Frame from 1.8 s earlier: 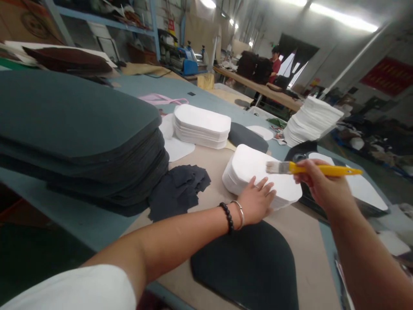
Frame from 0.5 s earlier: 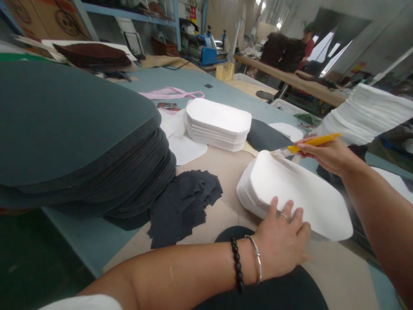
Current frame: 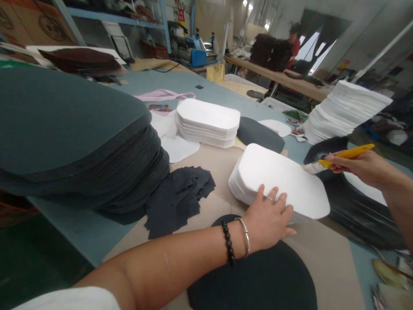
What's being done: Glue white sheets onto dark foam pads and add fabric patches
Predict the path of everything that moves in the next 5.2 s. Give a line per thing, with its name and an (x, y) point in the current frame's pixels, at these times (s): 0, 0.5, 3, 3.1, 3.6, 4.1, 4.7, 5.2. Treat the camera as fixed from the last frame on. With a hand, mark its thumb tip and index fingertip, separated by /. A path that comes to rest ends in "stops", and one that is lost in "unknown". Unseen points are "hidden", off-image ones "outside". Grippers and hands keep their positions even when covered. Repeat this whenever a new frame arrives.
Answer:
yellow-handled glue brush: (338, 158) (350, 174) (396, 213) (348, 191) (325, 200) outside outside outside
white rounded sheet: (283, 179) (283, 179) (282, 177) (286, 176) hidden (382, 224) (262, 309) (258, 288)
left hand: (296, 231)/(292, 207) (296, 229)/(292, 208) (320, 178)/(319, 175) (305, 159)/(306, 158) unknown
right hand: (327, 159)/(326, 159) (341, 172)/(339, 178) (343, 215)/(350, 212) (314, 202)/(320, 198) (299, 200)/(308, 197) (374, 285)/(378, 270) outside outside

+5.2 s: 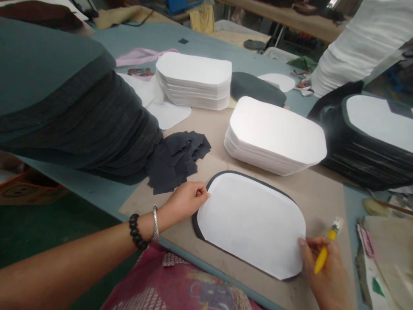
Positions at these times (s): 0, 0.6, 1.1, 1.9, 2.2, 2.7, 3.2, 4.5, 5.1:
yellow-handled glue brush: (328, 245) (325, 242) (324, 238) (324, 238) (324, 237) (324, 236) (322, 237) (319, 230) (295, 195)
left hand: (210, 194)/(203, 201) (209, 194)/(202, 201) (209, 194)/(204, 200) (212, 194)/(205, 198) (211, 194)/(205, 198) (211, 195)/(205, 199) (215, 191)/(205, 191) (256, 228)/(262, 205) (249, 223)/(255, 211)
right hand: (299, 240)/(311, 243) (298, 238)/(308, 242) (298, 240)/(312, 238) (299, 239)/(309, 234) (300, 238)/(309, 233) (299, 238)/(309, 233) (299, 238)/(306, 234) (304, 228)/(301, 210) (280, 196)/(278, 192)

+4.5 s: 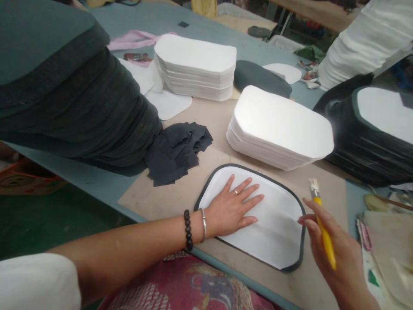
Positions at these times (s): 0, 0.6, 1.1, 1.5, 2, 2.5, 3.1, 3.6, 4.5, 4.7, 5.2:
yellow-handled glue brush: (322, 224) (299, 190) (329, 223) (313, 221) (305, 227) (306, 213) (297, 192) (292, 185) (342, 245) (336, 247) (334, 244)
small dark fabric patch: hidden hidden hidden hidden (171, 130) (258, 200) (265, 191) (263, 185) stops
left hand: (258, 221)/(264, 199) (250, 216)/(256, 205) (188, 159)/(190, 162) (182, 140)/(180, 136) (173, 130)/(174, 132) (254, 196)/(243, 192) (256, 182)/(252, 185) (255, 179)/(249, 176) (216, 163)/(215, 161) (208, 172)/(211, 173) (207, 173)/(209, 170)
right hand: (306, 222)/(303, 204) (284, 190)/(282, 186) (310, 219)/(301, 204) (293, 220)/(287, 214) (287, 226)/(282, 221) (282, 211)/(288, 208) (275, 191)/(281, 191) (273, 187)/(277, 185) (314, 234)/(323, 236) (308, 238)/(318, 238) (306, 238)/(317, 235)

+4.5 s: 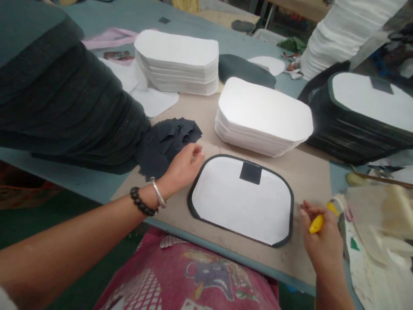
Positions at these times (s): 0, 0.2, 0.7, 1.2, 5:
yellow-handled glue brush: (324, 218) (319, 220) (317, 218) (319, 212) (257, 184)
left hand: (205, 154)/(204, 152) (197, 162)/(201, 165) (196, 163)/(199, 161) (195, 175)/(196, 177) outside/(14, 57)
right hand: (300, 211)/(309, 212) (295, 215)/(304, 215) (293, 215)/(303, 212) (289, 211)/(299, 212) (243, 208)/(256, 212)

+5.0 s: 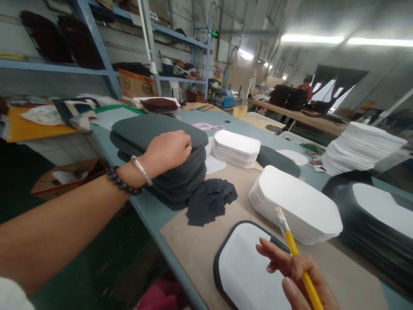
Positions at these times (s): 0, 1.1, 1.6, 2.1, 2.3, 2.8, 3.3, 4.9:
yellow-handled glue brush: (296, 257) (271, 162) (321, 256) outside outside outside outside (295, 156)
dark foam pad: (158, 132) (210, 159) (280, 304) (274, 289) (272, 290) (271, 292) (271, 288) (269, 287)
left hand: (191, 148)/(187, 149) (221, 207)/(222, 219) (226, 215)/(239, 240) (242, 237)/(236, 239) (237, 235)/(231, 237) (235, 230)/(231, 230) (242, 225)/(241, 222) (306, 237)/(305, 219)
right hand: (285, 276)/(296, 286) (250, 161)/(263, 159) unknown

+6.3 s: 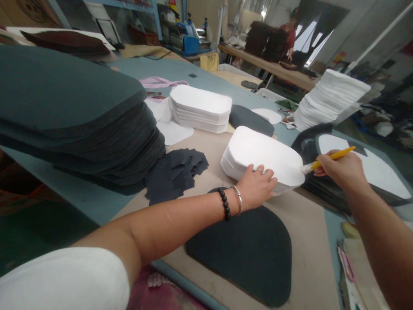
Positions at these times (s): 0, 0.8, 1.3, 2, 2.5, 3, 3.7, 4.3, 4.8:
yellow-handled glue brush: (328, 159) (281, 163) (319, 179) (398, 212) (382, 199) (299, 163) (349, 216) (328, 282) (314, 266)
white rounded sheet: (267, 155) (267, 155) (267, 155) (267, 155) (266, 152) (275, 150) (330, 137) (246, 253) (243, 241)
left hand: (275, 194)/(275, 182) (279, 133)/(269, 152) (271, 167)/(268, 169) (296, 162)/(292, 158) (307, 169)/(299, 159) unknown
right hand: (320, 162)/(318, 165) (272, 165)/(270, 163) unknown

